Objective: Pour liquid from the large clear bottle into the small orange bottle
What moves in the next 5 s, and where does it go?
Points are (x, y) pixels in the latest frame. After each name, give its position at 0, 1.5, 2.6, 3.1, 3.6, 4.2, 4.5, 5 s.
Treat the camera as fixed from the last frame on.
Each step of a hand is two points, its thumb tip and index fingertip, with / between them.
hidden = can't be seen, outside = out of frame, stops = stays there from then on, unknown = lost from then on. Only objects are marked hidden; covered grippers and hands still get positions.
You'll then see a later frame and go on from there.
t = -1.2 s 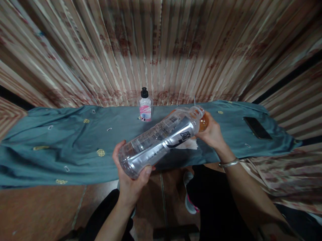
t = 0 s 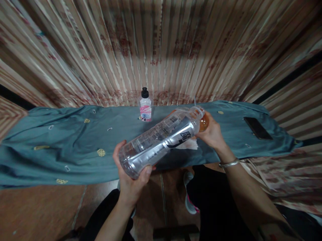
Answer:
left hand: (152, 165)/(126, 143) (149, 165)/(125, 144) (150, 161)/(126, 142) (150, 160)/(126, 142) (147, 160)/(124, 142) stops

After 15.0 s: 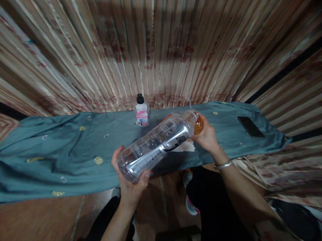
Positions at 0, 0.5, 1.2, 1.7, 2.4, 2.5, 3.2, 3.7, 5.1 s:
left hand: (149, 168)/(122, 148) (148, 168)/(122, 149) (149, 168)/(120, 149) (148, 168)/(121, 148) (148, 168)/(119, 147) (149, 169)/(118, 148) (148, 168)/(118, 148) (146, 167)/(115, 147) (149, 167)/(120, 147)

